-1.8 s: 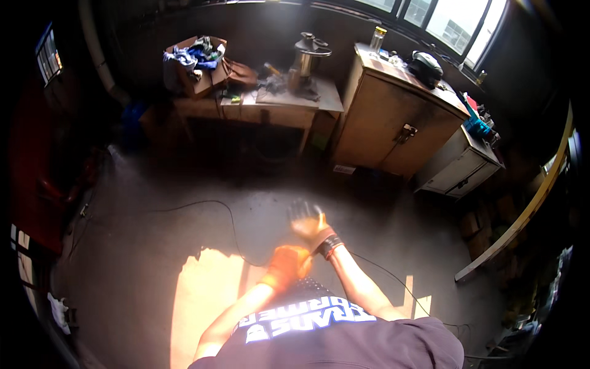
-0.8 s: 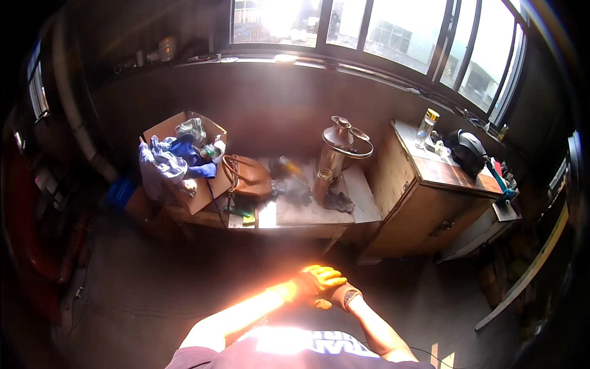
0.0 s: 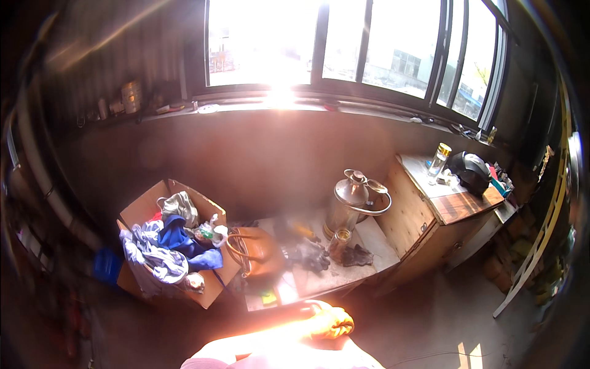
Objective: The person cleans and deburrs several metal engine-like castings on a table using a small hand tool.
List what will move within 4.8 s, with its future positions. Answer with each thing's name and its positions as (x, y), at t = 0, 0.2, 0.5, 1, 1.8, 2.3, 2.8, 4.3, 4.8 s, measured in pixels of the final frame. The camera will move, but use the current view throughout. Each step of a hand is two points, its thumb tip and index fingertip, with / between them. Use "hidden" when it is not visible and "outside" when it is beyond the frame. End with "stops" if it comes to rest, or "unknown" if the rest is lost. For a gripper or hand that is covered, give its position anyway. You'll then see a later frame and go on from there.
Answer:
left hand: (345, 323)/(352, 314) (319, 301)/(325, 294) (280, 276)/(283, 271) (268, 282)/(269, 276) outside unknown
right hand: (315, 319)/(311, 317) (321, 299)/(318, 297) (334, 298)/(334, 298) (327, 303)/(325, 303) (241, 348)/(243, 346) outside outside unknown

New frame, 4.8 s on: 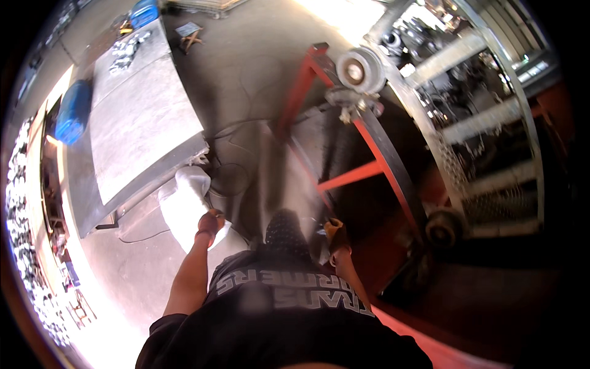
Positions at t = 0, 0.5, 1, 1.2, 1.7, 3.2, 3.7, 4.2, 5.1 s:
left hand: (221, 217)/(220, 215) (218, 180)/(215, 181) (198, 157)/(195, 160) (188, 143)/(187, 146) (181, 72)/(181, 77) (225, 23)/(226, 26) (234, 5)/(230, 8) (217, 23)/(214, 23) (185, 43)/(182, 46)
right hand: (324, 224)/(322, 222) (291, 135)/(286, 134) (256, 79)/(256, 81) (260, 76)/(261, 79) (264, 47)/(266, 50) (186, 30)/(186, 32) (192, 42)/(189, 41) (173, 26)/(169, 26) (134, 30)/(133, 28)

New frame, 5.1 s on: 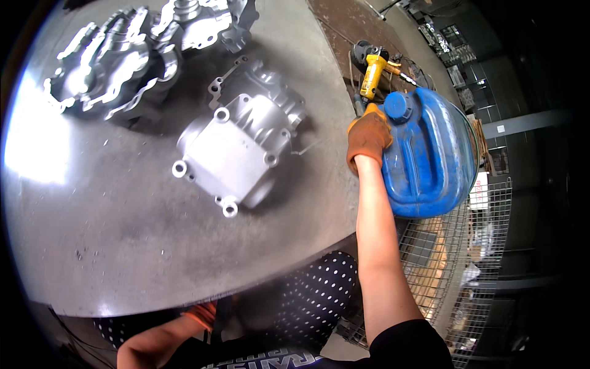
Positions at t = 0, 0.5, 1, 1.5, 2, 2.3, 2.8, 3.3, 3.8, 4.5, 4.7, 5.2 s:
dark pen-shaped deburring tool: (359, 104) (325, 142) (340, 130) (336, 151) (288, 181) (311, 149) (292, 115) (95, 241) (271, 205) (239, 210) stops
silver flanged engine casting half: (229, 159) (229, 159) (233, 151) (276, 187) (189, 242) (207, 231) (233, 248) (232, 232) (159, 291) (151, 264) stops
silver ported engine casting half: (260, 95) (260, 95) (277, 122) (297, 138) (213, 170) (236, 172) (223, 153) (139, 190) (107, 218) stops
left hand: (233, 297)/(228, 285) (262, 225)/(269, 183) (220, 170)/(228, 126) (255, 145)/(240, 148) (144, 259)/(141, 239) (174, 246)/(168, 229) (181, 234)/(157, 213) (259, 261)/(237, 235) (183, 296)/(151, 275) (203, 272)/(177, 252) stops
right hand: (363, 120)/(371, 117) (331, 160)/(342, 157) (332, 158)/(332, 149) (347, 184)/(327, 164) (303, 192)/(282, 202) (321, 159)/(304, 167) (288, 185)/(253, 151) (116, 271)/(115, 237) (281, 229)/(269, 213) (240, 228)/(242, 215) (240, 225)/(243, 211) (241, 227)/(244, 217)

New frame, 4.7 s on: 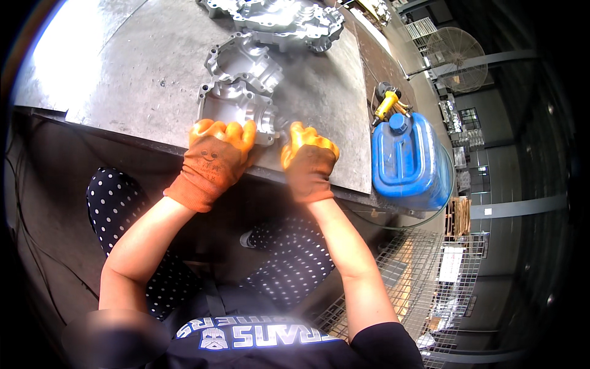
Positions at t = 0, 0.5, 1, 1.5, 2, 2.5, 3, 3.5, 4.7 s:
dark pen-shaped deburring tool: (290, 131) (291, 130) (294, 121) (267, 140) (266, 149) (321, 145) (323, 164) (300, 133) hidden
silver flanged engine casting half: (236, 112) (235, 113) (234, 112) (228, 108) (228, 109) (259, 117) (281, 78) (202, 72) (202, 72)
silver ported engine casting half: (243, 61) (243, 61) (243, 61) (243, 61) (243, 61) (282, 74) (289, 144) (261, 100) (258, 101)
left hand: (254, 154)/(251, 125) (255, 153)/(251, 126) (256, 152)/(250, 128) (219, 157)/(231, 127) (204, 151)/(226, 125) (270, 168)/(278, 129) (247, 101)/(266, 82) (269, 145)/(262, 114) (277, 144)/(262, 133)
right hand: (288, 142)/(297, 131) (290, 141)/(299, 132) (305, 137)/(306, 128) (293, 145)/(290, 143) (284, 150)/(279, 145) (318, 139)/(302, 143) (322, 161)/(309, 151) (302, 134)/(309, 124) (307, 137)/(311, 124)

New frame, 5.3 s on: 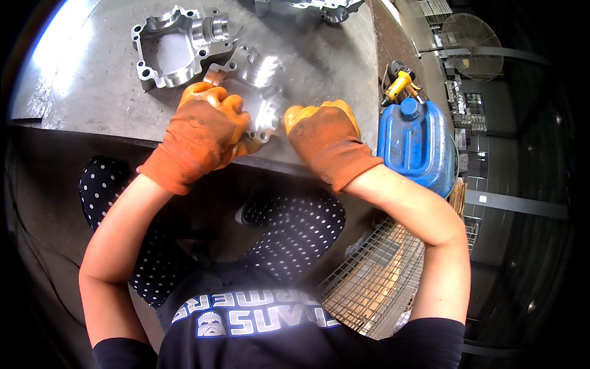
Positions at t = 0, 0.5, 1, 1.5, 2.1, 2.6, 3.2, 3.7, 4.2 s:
dark pen-shaped deburring tool: (284, 122) (274, 140) (306, 134) (343, 137) (313, 148) (283, 159) (334, 98) (320, 74) (322, 72)
silver flanged engine casting half: (177, 48) (177, 48) (177, 48) (177, 48) (177, 48) (196, 78) (319, 71) (303, 71) (302, 69)
silver ported engine casting half: (247, 93) (241, 101) (247, 86) (284, 97) (283, 97) (283, 94) (302, 148) (304, 159) (304, 159)
left hand: (237, 141)/(242, 122) (215, 149)/(228, 126) (244, 140)/(246, 113) (283, 148)/(288, 122) (296, 146)/(282, 130) (252, 59)/(263, 37) (269, 86)/(298, 60) (281, 115)/(287, 83) (292, 118)/(292, 89)
right hand: (307, 129)/(306, 124) (297, 144)/(293, 136) (307, 142)/(296, 128) (345, 140)/(351, 135) (337, 127)/(336, 125) (289, 160)/(280, 149) (334, 105)/(341, 96) (335, 80)/(334, 76) (336, 76)/(336, 73)

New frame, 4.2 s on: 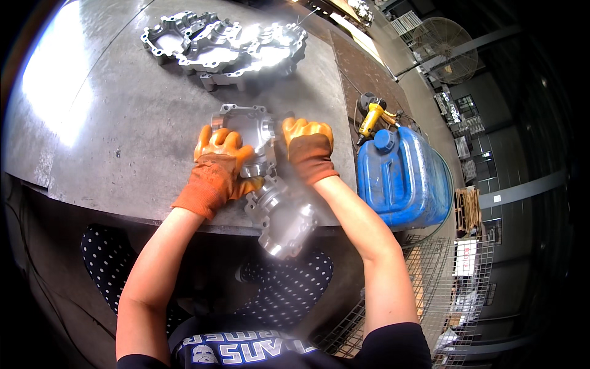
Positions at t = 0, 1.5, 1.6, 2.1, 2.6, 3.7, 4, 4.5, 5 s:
dark pen-shaped deburring tool: (279, 129) (266, 144) (272, 147) (290, 190) (313, 179) (212, 187) (241, 170) (219, 146) (220, 146)
silver flanged engine casting half: (244, 137) (238, 124) (239, 124) (236, 123) (196, 158) (115, 98) (122, 104) stops
silver ported engine casting half: (282, 219) (282, 219) (282, 219) (263, 209) (274, 132) (174, 147) (177, 141) (179, 158) (182, 159)
left hand: (253, 182)/(247, 155) (209, 170)/(223, 148) (208, 169)/(223, 148) (219, 166)/(225, 140) (206, 198)/(209, 160) (125, 130)/(124, 98) (177, 196)/(174, 173) (202, 211)/(186, 182) (204, 201)/(191, 192)
right hand: (293, 130)/(293, 126) (295, 146)/(285, 143) (292, 149)/(284, 143) (291, 208)/(276, 192) (310, 189)/(313, 179) (206, 182)/(193, 174) (241, 172)/(243, 166) (230, 162)/(230, 155) (228, 163)/(230, 156)

